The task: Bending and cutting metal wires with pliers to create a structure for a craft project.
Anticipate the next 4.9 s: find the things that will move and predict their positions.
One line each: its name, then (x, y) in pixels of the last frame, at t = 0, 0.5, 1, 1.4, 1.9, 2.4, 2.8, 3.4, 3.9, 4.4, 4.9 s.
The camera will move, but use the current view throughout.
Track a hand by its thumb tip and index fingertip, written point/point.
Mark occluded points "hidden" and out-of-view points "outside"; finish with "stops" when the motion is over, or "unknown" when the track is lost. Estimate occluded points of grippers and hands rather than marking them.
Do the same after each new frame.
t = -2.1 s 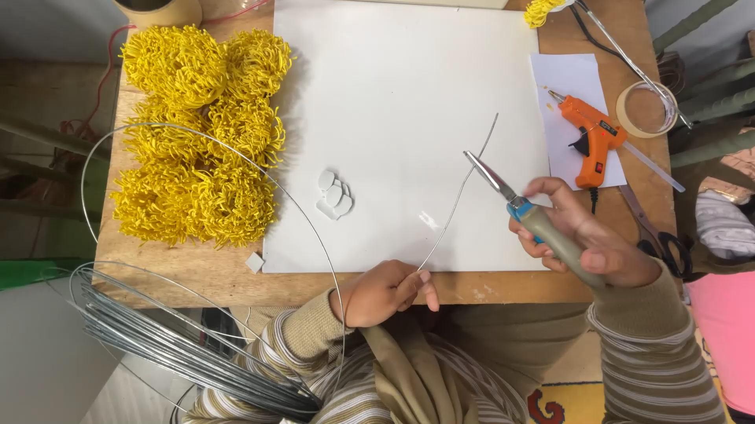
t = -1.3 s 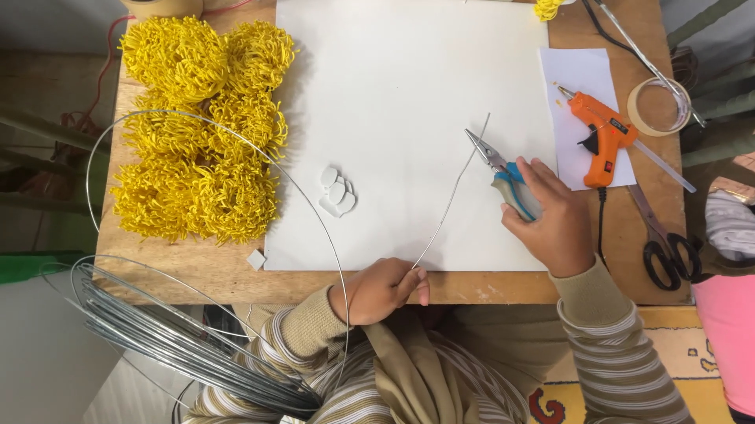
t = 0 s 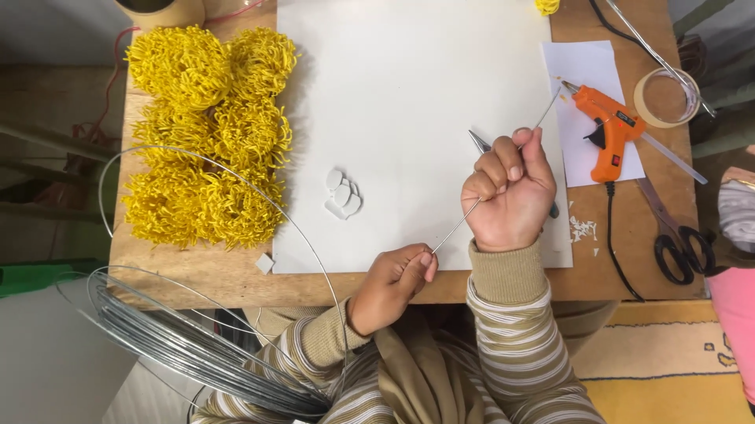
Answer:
length of silver wire: (474, 207) (388, 142) (372, 108) (407, 114) (455, 147) (464, 147) (462, 147) (441, 139) (448, 140) (465, 140) (487, 140)
translucent glue stick: hidden hidden hidden (482, 20) (468, 144) (476, 121) (469, 129) (442, 150) (446, 158) (464, 147) (484, 133)
left hand: (426, 253)/(432, 283) (380, 230)/(394, 258) (370, 214)/(383, 244) (388, 219)/(396, 247) (417, 239)/(423, 263) (419, 233)/(439, 222) (419, 233)/(435, 225) (413, 225)/(425, 217) (414, 231)/(428, 221) (413, 234)/(419, 234) (415, 237)/(412, 243)
right hand: (535, 136)/(523, 140) outside outside outside (477, 97)/(454, 79) (489, 91)/(478, 66) (482, 98)/(472, 74) (451, 116)/(442, 92) (453, 124)/(441, 102) (476, 115)/(468, 94) (511, 103)/(504, 81)

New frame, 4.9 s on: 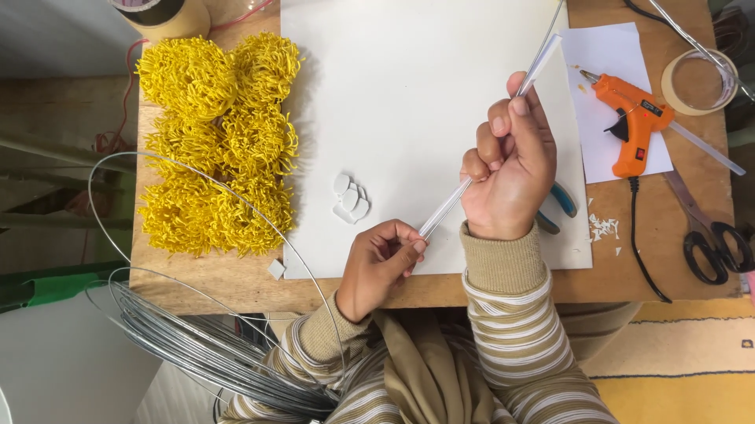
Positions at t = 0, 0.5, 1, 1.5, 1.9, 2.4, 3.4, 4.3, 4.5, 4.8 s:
length of silver wire: (495, 141) (451, 145) (406, 110) (409, 109) (444, 133) (428, 220) (363, 206) (431, 185) (442, 182) (442, 217)
translucent glue stick: (488, 138) (508, 124) (384, 76) (381, 89) stops
left hand: (424, 242)/(421, 248) (413, 247)/(408, 256) (399, 237)/(395, 251) (400, 230)/(397, 241) (405, 236)/(403, 244) (382, 223)/(384, 222) (359, 225)/(365, 219) (397, 233)/(399, 265) (402, 234)/(398, 271) (412, 244)/(400, 279)
right hand: (518, 103)/(511, 80) (530, 92)/(526, 65) (355, 75)/(341, 64) (397, 223)/(383, 209) (390, 222)/(417, 225) (390, 218)/(399, 228) (383, 203)/(379, 204) (481, 114)/(463, 92) (487, 123)/(444, 109) (505, 134)/(478, 136)

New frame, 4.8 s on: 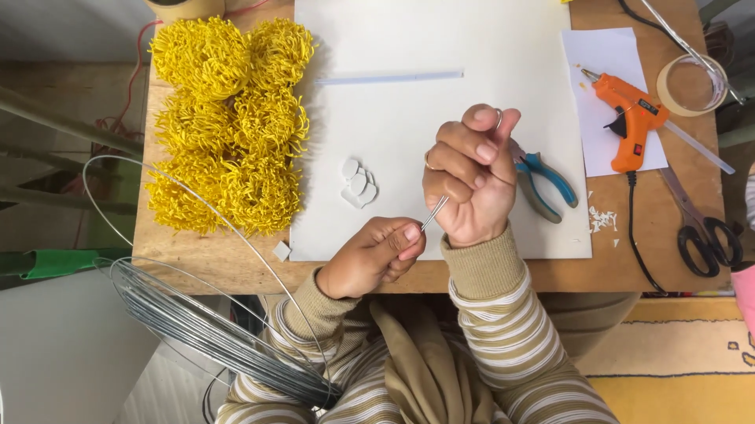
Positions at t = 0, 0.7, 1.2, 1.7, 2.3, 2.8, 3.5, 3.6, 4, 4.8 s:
blue and grey needle-nose pliers: (530, 166) (530, 166) (523, 163) (522, 165) (445, 193) (490, 184) (501, 197) (509, 197) (506, 205) (507, 234)
length of silver wire: (448, 194) (450, 180) (428, 145) (411, 150) (439, 176) (400, 145) (431, 168) (438, 176) (442, 224) (458, 210)
left hand: (416, 224)/(404, 258) (415, 220)/(413, 255) (397, 223)/(417, 223) (394, 220)/(420, 216) (431, 232)/(424, 259) (396, 210)/(412, 195) (396, 218)/(422, 193) (399, 225)/(426, 203) (418, 250)/(441, 251) (425, 238)/(433, 227)
right hand: (512, 114)/(487, 112) (517, 102)/(499, 89) (512, 209)/(553, 162) (531, 196)/(517, 186) (468, 202)/(460, 168) (521, 211)/(479, 205) (513, 225)/(478, 207) (519, 215)/(482, 203) (533, 234)/(479, 197) (525, 260)/(473, 234)

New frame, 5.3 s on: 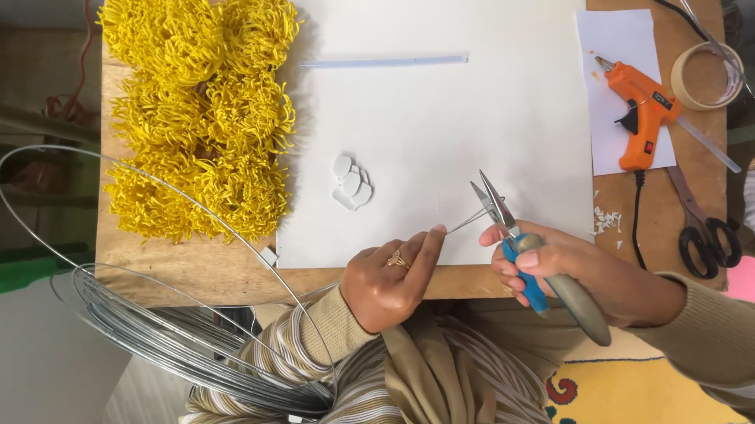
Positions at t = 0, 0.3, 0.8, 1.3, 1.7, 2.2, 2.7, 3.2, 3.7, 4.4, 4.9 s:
blue and grey needle-nose pliers: (516, 241) (521, 249) (507, 246) (503, 244) (501, 246) (513, 267) (520, 292) (514, 284) (521, 285) (516, 278) (504, 275)
length of silver wire: (467, 221) (469, 223) (473, 224) (456, 209) (453, 212) (448, 279) (463, 257) (459, 249) (458, 252) (455, 242) (438, 250)
left hand: (417, 235)/(435, 227) (420, 233)/(438, 226) (458, 234)/(463, 213) (449, 222)/(445, 205) (442, 226)/(440, 217) (457, 265)/(479, 325) (464, 265)/(455, 297) (461, 256)/(453, 288) (462, 259)/(447, 291) (455, 244)/(449, 279) (479, 273)/(450, 270)
right hand: (518, 263)/(481, 247) (520, 276)/(490, 249) (498, 288)/(481, 251) (512, 282)/(486, 252) (487, 277)/(486, 222) (528, 305)/(478, 263) (529, 323)/(486, 264) (523, 310)/(483, 238) (535, 314)/(486, 254) (527, 304)/(480, 246) (511, 298)/(454, 230)

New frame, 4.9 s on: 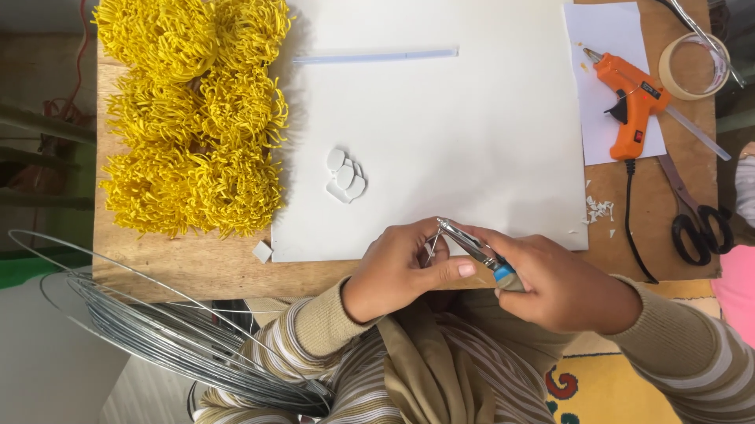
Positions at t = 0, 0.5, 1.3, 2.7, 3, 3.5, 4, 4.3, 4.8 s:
blue and grey needle-nose pliers: (499, 267) (493, 257) (505, 232) (516, 248) (515, 252) (532, 235) (526, 148) (523, 150) (533, 195)
length of silver wire: (433, 244) (431, 240) (431, 223) (460, 229) (461, 231) (458, 228) (421, 206) (422, 208) (431, 221)
left hand: (473, 265)/(445, 264) (461, 258)/(468, 244) (416, 242)/(432, 243) (448, 243)/(453, 231) (451, 245)/(454, 235) (449, 235)/(462, 251) (414, 220)/(441, 213) (417, 213)/(441, 218) (400, 230)/(429, 220)
right hand: (506, 290)/(449, 224) (507, 283)/(449, 226) (491, 264)/(479, 203) (501, 264)/(512, 257) (497, 262)/(512, 262) (524, 259)/(538, 247) (504, 167)/(544, 133) (501, 167)/(543, 138) (395, 255)/(385, 266)

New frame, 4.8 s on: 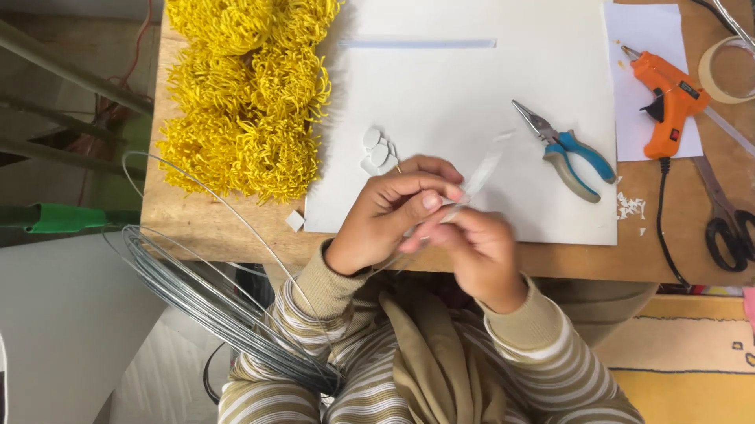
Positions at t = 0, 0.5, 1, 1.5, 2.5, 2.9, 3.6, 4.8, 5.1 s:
blue and grey needle-nose pliers: (557, 143) (557, 143) (557, 143) (557, 143) (557, 143) (557, 143) (563, 143) (454, 241) (440, 238)
length of silver wire: (466, 192) (522, 160) (543, 135) (541, 137) (512, 136) (520, 132) (473, 96) (474, 99) (463, 94)
left hand: (437, 197)/(464, 191) (413, 228)/(425, 232) (430, 211)/(436, 229) (426, 202)/(437, 216) (415, 211)/(421, 191) (417, 208)/(427, 208) (404, 195)/(408, 206) (405, 207)/(405, 202) (402, 203)/(400, 201)
right hand: (428, 224)/(417, 236) (543, 139)/(534, 142) (561, 124)/(559, 99) (605, 111)/(607, 88) (561, 96)/(582, 78) (571, 95)/(595, 79) (551, 173)/(579, 147) (506, 266)/(450, 259) (504, 247)/(441, 255)

